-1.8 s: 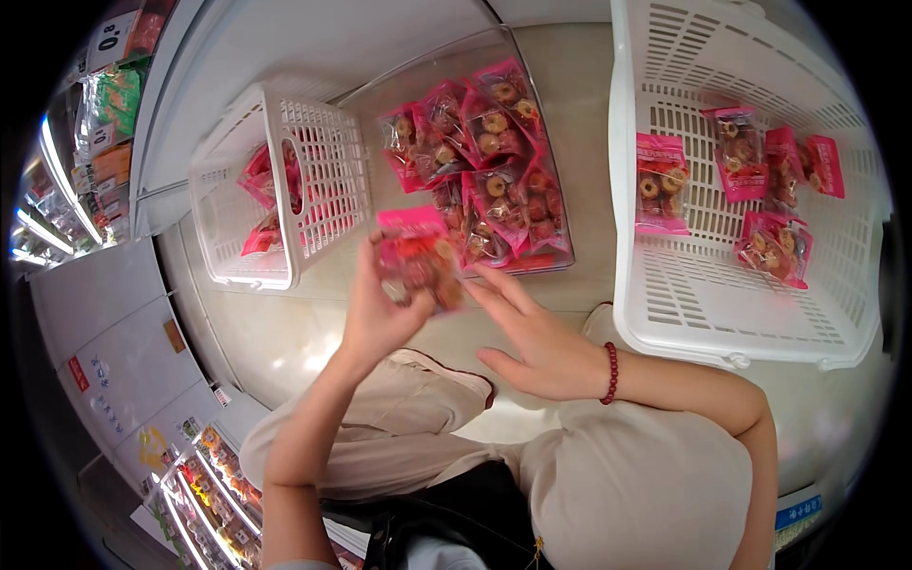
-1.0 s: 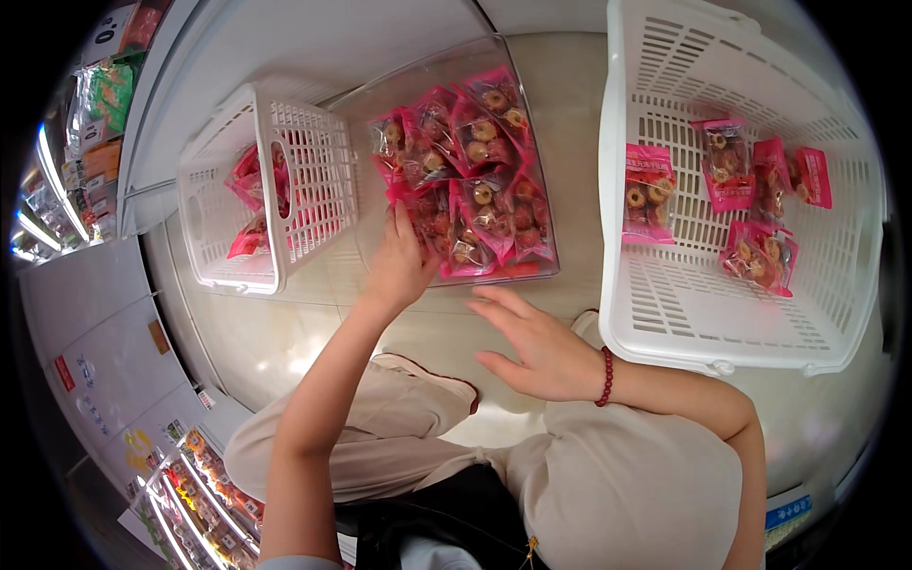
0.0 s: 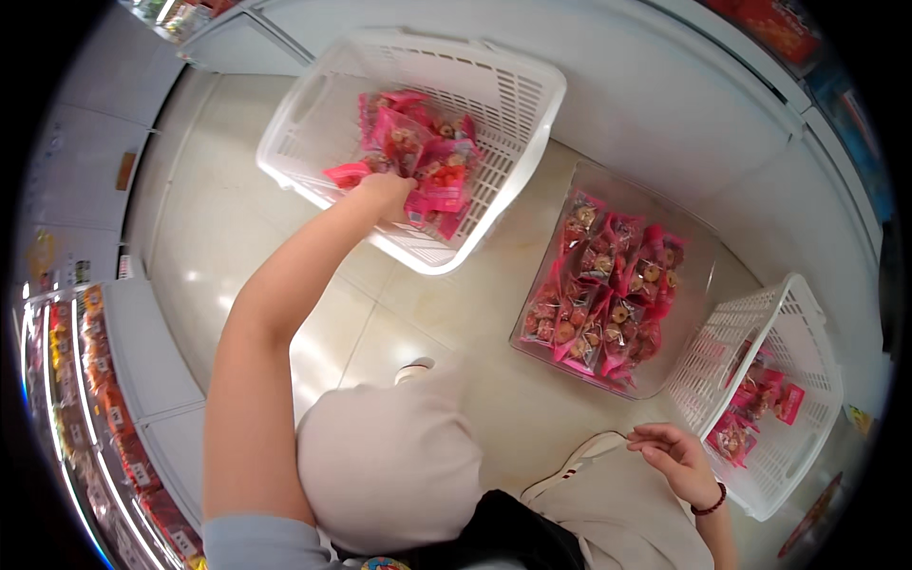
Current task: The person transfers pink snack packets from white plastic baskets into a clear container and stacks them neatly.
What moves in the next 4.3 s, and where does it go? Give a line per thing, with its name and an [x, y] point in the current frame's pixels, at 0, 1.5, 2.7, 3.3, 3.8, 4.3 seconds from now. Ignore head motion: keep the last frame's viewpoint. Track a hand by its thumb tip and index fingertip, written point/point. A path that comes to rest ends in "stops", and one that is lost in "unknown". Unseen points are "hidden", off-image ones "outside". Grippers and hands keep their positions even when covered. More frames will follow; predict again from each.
pink snack packet: hidden [638, 377] hidden hidden hidden [679, 362]
pink snack packet: hidden [368, 172] [627, 301] [679, 370] [639, 370] [630, 359]
pink snack packet: [443, 178] [443, 178] [443, 178] [443, 178] [476, 142] [462, 99]
left hand: [412, 205]/[416, 191] [397, 168]/[401, 150] [653, 132]/[657, 95] [514, 120]/[513, 83] [476, 175]/[473, 157] [433, 34]/[464, 8]
right hand: [659, 464]/[652, 441] [673, 423]/[679, 375] [644, 324]/[648, 299] [702, 421]/[716, 388] [662, 438]/[679, 358] [687, 300]/[714, 190]

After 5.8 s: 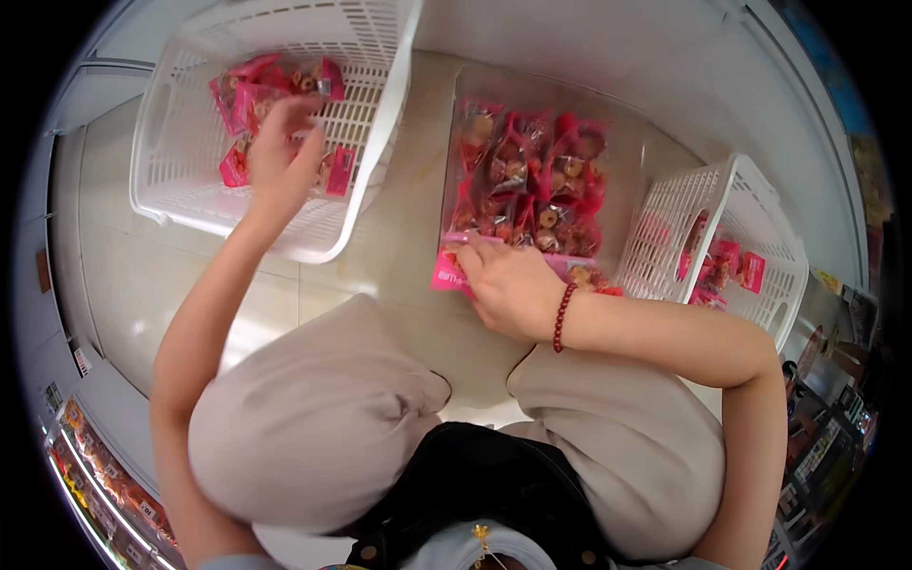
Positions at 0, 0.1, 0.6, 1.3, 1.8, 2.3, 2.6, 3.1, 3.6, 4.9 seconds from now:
pink snack packet: [328, 171] [328, 171] [328, 171] [343, 154] [537, 107] [639, 171] [596, 253] [608, 256] [604, 255] hidden
pink snack packet: hidden hidden hidden hidden hidden hidden hidden [240, 88] [244, 89] [550, 233]
left hand: [329, 128]/[327, 104] [268, 160]/[265, 133] [240, 213]/[236, 184] [345, 175]/[364, 138] [392, 87]/[451, 70] [331, 32]/[426, 57] [217, 69]/[232, 61] [307, 127]/[277, 63] [280, 115]/[289, 77] [255, 80]/[259, 70]
right hand: [492, 303]/[486, 271] [497, 304]/[490, 267] [508, 305]/[496, 259] [579, 318]/[577, 240] [597, 182]/[580, 111] [707, 225]/[706, 186] [651, 282]/[626, 250] [648, 277]/[637, 228] [651, 279]/[655, 217] [592, 250]/[585, 234]

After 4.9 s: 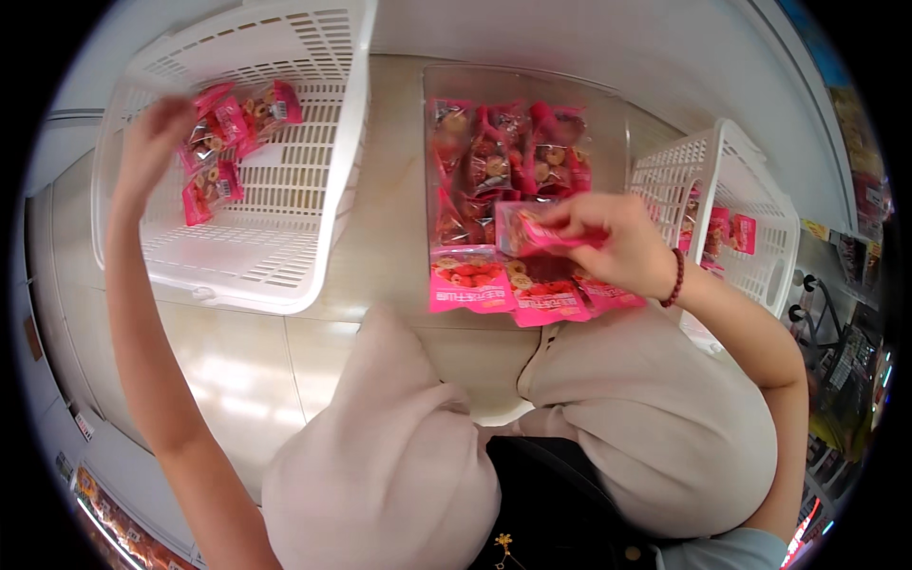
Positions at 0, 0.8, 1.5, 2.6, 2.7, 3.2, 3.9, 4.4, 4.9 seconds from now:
pink snack packet: [211, 191] [228, 180] [475, 106] [475, 247] [466, 243] [464, 232] stops
pink snack packet: [271, 107] [271, 107] [271, 107] [281, 128] [277, 124] [174, 68] [603, 197] [583, 198] [583, 198]
pink snack packet: hidden hidden [202, 167] [202, 167] [202, 167] [202, 167] [202, 167] [202, 167] [202, 215]
left hand: [201, 119]/[203, 107] [231, 193]/[223, 146] [327, 79]/[433, 101] [292, 148]/[301, 96] [288, 149]/[297, 104] [134, 82]/[178, 59] [202, 56]/[225, 44] [258, 196]/[272, 147] [227, 188]/[223, 175]
right hand: [588, 239]/[578, 224] [600, 274]/[589, 185] [544, 160]/[541, 48] [515, 283]/[492, 231] [510, 285]/[485, 225] [505, 208]/[522, 57] [656, 219]/[642, 195] [655, 230]/[639, 149] [634, 215]/[616, 108]

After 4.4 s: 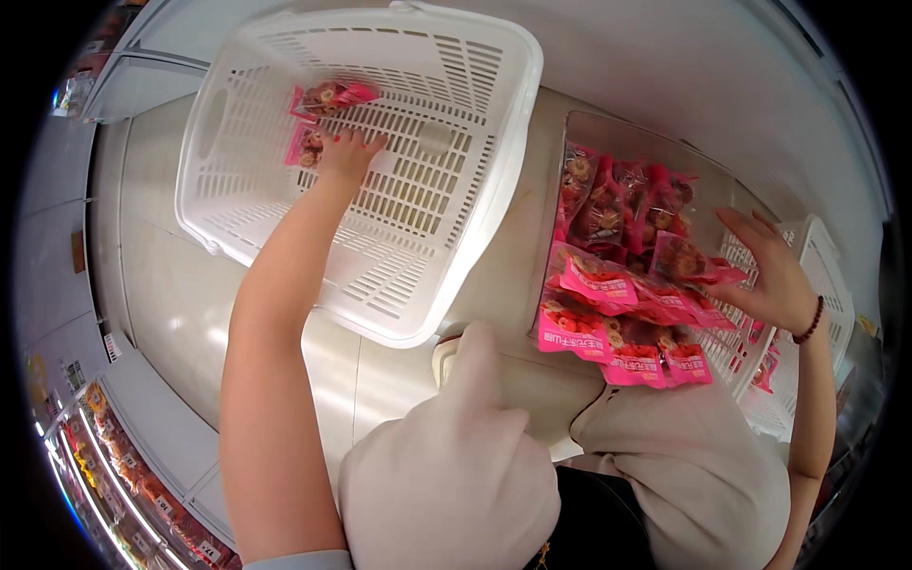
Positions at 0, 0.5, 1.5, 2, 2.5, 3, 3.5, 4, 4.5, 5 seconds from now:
pink snack packet: [309, 147] [322, 180] [801, 230] [753, 281] [747, 295] [728, 251] [645, 245] [680, 205] stops
pink snack packet: [331, 98] [331, 98] [329, 83] [333, 97] [313, 82] [400, 92] [557, 123] [645, 210] [650, 168] [641, 227]
left hand: [367, 172]/[392, 129] [340, 156]/[338, 142] [382, 57]/[365, 44] [356, 115]/[365, 102] [300, 84]/[291, 85] [287, 58]/[314, 35] [476, 68]/[482, 55] [626, 124]/[619, 140] [635, 187]/[608, 107] [546, 234]/[670, 208]
right hand: [741, 304]/[743, 224] [735, 287]/[739, 185] [802, 203]/[766, 172] [753, 236]/[728, 215] [753, 249]/[733, 220] [785, 214]/[753, 194] [668, 270]/[662, 229] [702, 226]/[669, 145] [707, 172]/[688, 156] [698, 295]/[711, 210]

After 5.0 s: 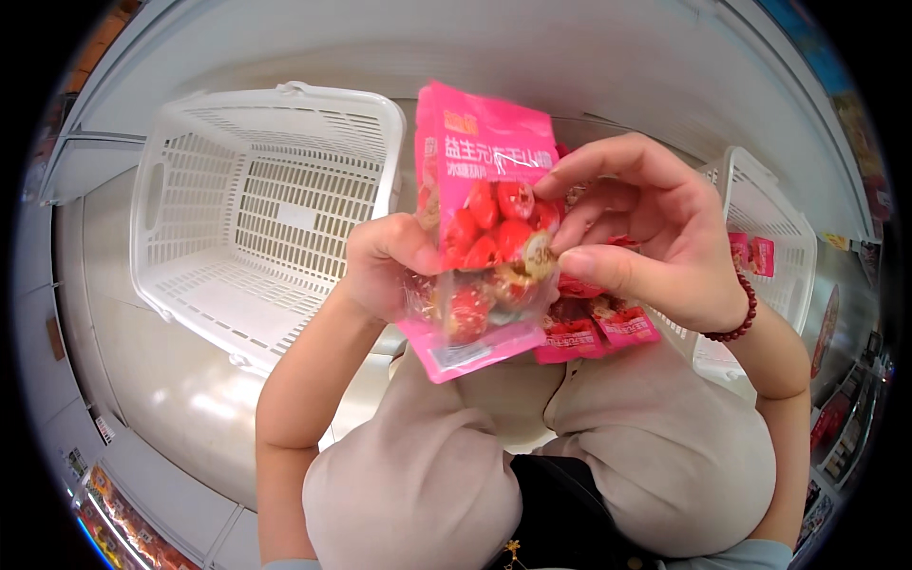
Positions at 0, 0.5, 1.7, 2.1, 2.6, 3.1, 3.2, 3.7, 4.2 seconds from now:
pink snack packet: [503, 318] [503, 318] [503, 318] [503, 318] [487, 281] [475, 343] [532, 317] [762, 275] [738, 298]
pink snack packet: [482, 228] [471, 252] [421, 199] [393, 181] [378, 166] [370, 167] [369, 165] [358, 160] [351, 172]
left hand: [416, 256]/[544, 192] [458, 234]/[570, 222] [386, 133]/[527, 114] [324, 125]/[420, 91] [299, 137]/[397, 93] [322, 127]/[435, 84] [330, 128]/[436, 87] [300, 127]/[444, 85] [300, 134]/[427, 93]
right hand: [587, 269]/[579, 183] [608, 273]/[620, 188] [560, 383]/[522, 373] [549, 290]/[499, 228] [537, 287]/[497, 228] [539, 321]/[525, 272] [620, 246]/[597, 208] [777, 235]/[735, 239] [736, 253]/[694, 272]

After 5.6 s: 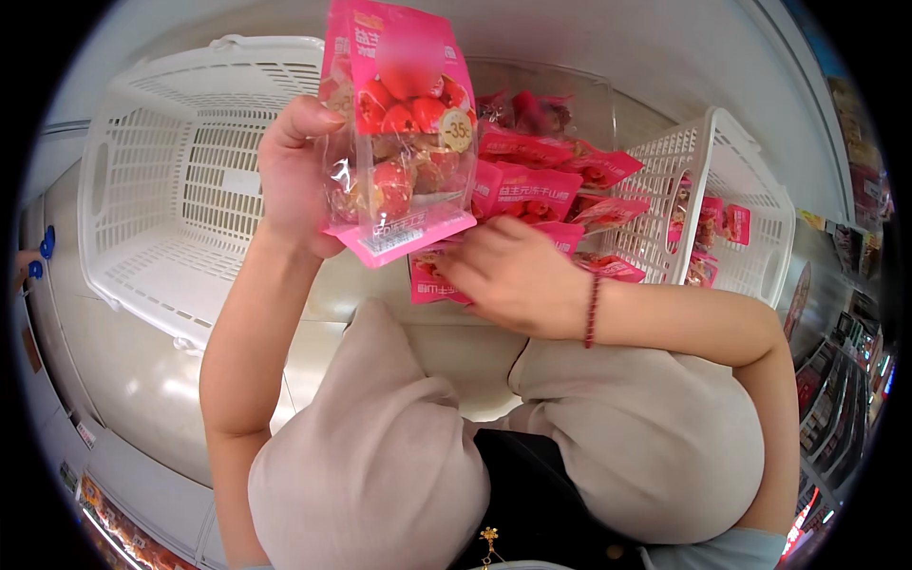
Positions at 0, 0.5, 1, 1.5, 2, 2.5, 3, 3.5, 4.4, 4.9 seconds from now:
pink snack packet: [399, 131] [388, 145] [424, 170] [453, 152] [493, 170] [462, 168] [465, 148] stops
pink snack packet: [735, 224] [735, 224] [735, 224] [735, 224] [735, 224] [735, 224] [735, 224] [729, 214] [665, 246] [634, 221]
left hand: [322, 109]/[409, 74] [315, 116]/[406, 76] [344, 154]/[452, 120] [250, 97]/[358, 20] [466, 200]/[479, 144] [420, 208]/[447, 133] [316, 219]/[301, 132] [319, 239]/[321, 120] [602, 335]/[607, 243] [596, 313]/[599, 211]
right hand: [488, 295]/[470, 260] [534, 310]/[520, 265] [517, 192]/[523, 92] [496, 155]/[519, 149] [546, 186]/[532, 168] [496, 214]/[484, 184] [674, 222]/[698, 219] [727, 210]/[738, 205] [792, 101]/[726, 136] [732, 215]/[709, 175]

